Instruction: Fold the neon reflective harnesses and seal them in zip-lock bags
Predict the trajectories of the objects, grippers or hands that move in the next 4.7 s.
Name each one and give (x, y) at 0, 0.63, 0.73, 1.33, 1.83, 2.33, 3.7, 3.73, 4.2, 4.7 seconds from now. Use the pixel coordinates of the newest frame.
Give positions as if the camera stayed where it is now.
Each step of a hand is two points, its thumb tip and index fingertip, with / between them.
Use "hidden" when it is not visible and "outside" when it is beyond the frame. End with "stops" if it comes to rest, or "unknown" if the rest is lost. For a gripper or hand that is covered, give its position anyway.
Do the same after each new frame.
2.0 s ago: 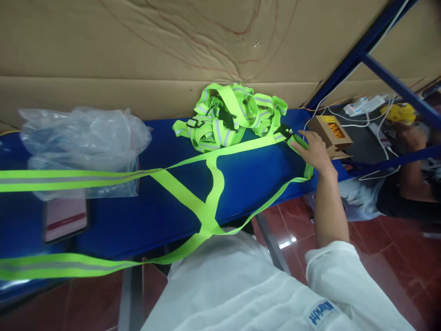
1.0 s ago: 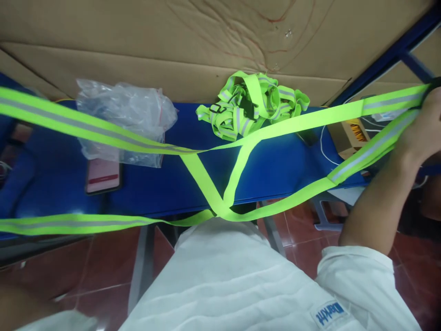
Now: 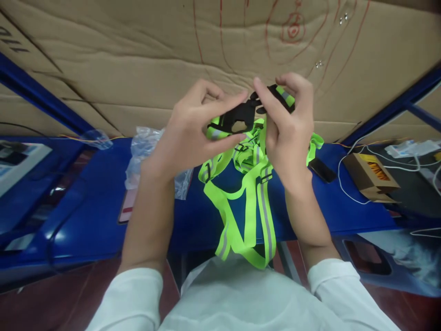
neon reflective harness: (248, 184) (247, 182) (247, 182) (245, 188) (241, 186) (236, 188) (227, 190) (226, 190) (228, 193) (231, 195)
tangled pile of neon harnesses: (254, 147) (254, 147) (254, 147) (254, 147) (276, 149) (282, 162) (289, 167) (289, 167) (284, 170) (284, 179)
left hand: (247, 135)/(243, 91) (246, 121)/(240, 83) (247, 123)/(238, 82) (234, 128)/(231, 104) (231, 131)/(229, 103) (231, 138)/(233, 113) (229, 141)/(238, 126) (228, 140)/(237, 126) (229, 146)/(237, 129) (231, 147)/(237, 132)
right hand: (278, 108)/(250, 82) (270, 109)/(256, 78) (269, 109)/(255, 78) (230, 139)/(222, 101) (272, 141)/(273, 132) (282, 154)/(285, 137) (329, 156)/(345, 167) (329, 156)/(345, 167) (292, 123)/(299, 128) (272, 154)/(272, 155)

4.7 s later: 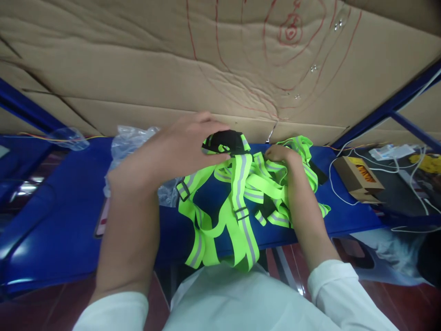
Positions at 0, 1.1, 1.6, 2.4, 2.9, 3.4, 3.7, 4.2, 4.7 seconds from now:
neon reflective harness: (227, 202) hidden hidden (213, 172) (217, 190) (234, 182) (237, 181) (237, 181) (240, 175)
tangled pile of neon harnesses: (279, 182) (278, 179) (272, 166) (284, 177) stops
right hand: (266, 156)/(266, 157) (272, 224)/(266, 180) (266, 163)/(262, 153) (254, 147)/(243, 116) (245, 146)/(243, 99) (272, 117)/(264, 91) (277, 97)/(262, 92) (246, 125)/(241, 135) (266, 102)/(249, 112)

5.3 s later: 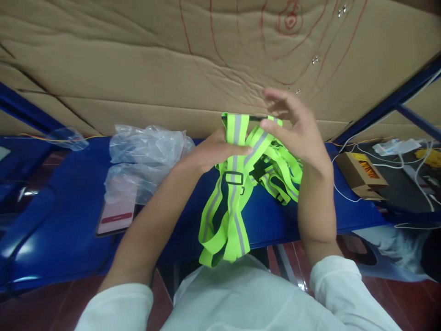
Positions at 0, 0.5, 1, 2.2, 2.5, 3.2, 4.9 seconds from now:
neon reflective harness: (234, 179) (244, 181) (233, 184) (235, 179) (249, 163) (241, 170) (263, 135)
left hand: (260, 151)/(258, 133) (269, 169)/(266, 153) (255, 172)/(258, 159) (262, 167)/(264, 153) (270, 172)/(273, 170) (262, 170)/(265, 162) (269, 163)/(265, 148)
right hand: (256, 126)/(258, 100) (264, 112)/(259, 119) (239, 169)/(233, 127) (241, 132)/(236, 116) (269, 109)/(251, 122) (239, 150)/(239, 122) (269, 114)/(270, 110)

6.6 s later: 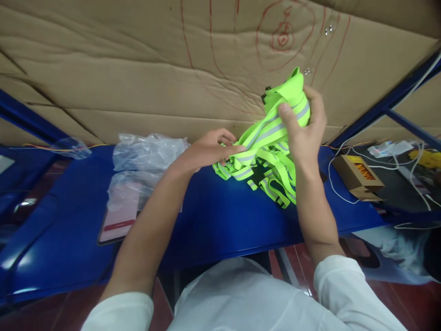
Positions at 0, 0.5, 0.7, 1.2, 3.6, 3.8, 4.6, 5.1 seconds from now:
neon reflective harness: (279, 115) (291, 111) (291, 108) (276, 112) (257, 117) (266, 114) (246, 162) (238, 179)
clear zip-lock bag: hidden hidden hidden hidden hidden hidden (181, 169) (213, 146)
left hand: (251, 153)/(240, 146) (257, 147)/(256, 141) (253, 144)/(251, 138) (250, 147)/(243, 134) (257, 126)/(259, 117) (261, 128)/(253, 113) (195, 184)/(194, 184) (224, 182)/(229, 179)
right hand: (279, 105)/(291, 92) (306, 93)/(312, 86) (313, 89)/(305, 87) (296, 93)/(277, 96) (254, 129)/(250, 111) (259, 126)/(256, 111) unknown

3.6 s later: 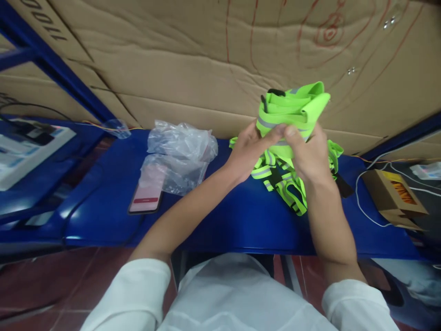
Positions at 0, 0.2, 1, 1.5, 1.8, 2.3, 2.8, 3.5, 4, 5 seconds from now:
neon reflective harness: (291, 115) (301, 113) (268, 160) (257, 177) (263, 176) (261, 173) (253, 172) (239, 165) (232, 157) (248, 193)
clear zip-lock bag: hidden hidden (204, 159) (237, 140) (242, 140) (247, 139) (241, 133) (220, 139) (236, 155) (249, 191)
left hand: (290, 124)/(292, 116) (293, 127)/(286, 111) (215, 175)/(214, 175) (243, 177)/(248, 176) (247, 178)/(252, 178) (241, 176)/(247, 175) (244, 165)/(243, 152) (243, 164)/(237, 154) (252, 175)/(253, 169) (241, 202)/(242, 157)

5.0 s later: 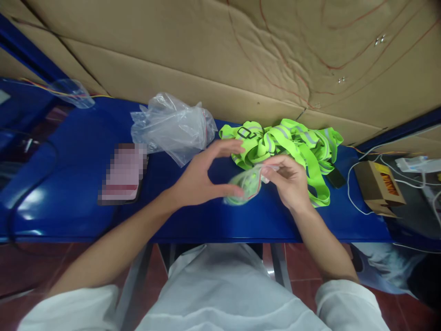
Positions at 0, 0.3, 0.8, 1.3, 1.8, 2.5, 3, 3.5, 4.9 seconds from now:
neon reflective harness: (245, 184) (248, 195) (245, 199) (243, 196) (245, 200) (241, 204) (245, 198) (247, 200) (251, 203)
clear zip-lock bag: (247, 182) (248, 188) (245, 191) (243, 190) (244, 195) (241, 197) (245, 193) (247, 194) (251, 198)
stack of clear zip-lock bags: (174, 129) (173, 123) (184, 116) (183, 120) stops
left hand: (240, 198)/(242, 142) (216, 159)/(203, 136) (206, 139)/(206, 134) (241, 170)/(237, 162) (238, 182)/(240, 173) (233, 170)/(230, 159) (240, 174)/(237, 169) (239, 170)/(240, 170) (246, 174)/(246, 175)

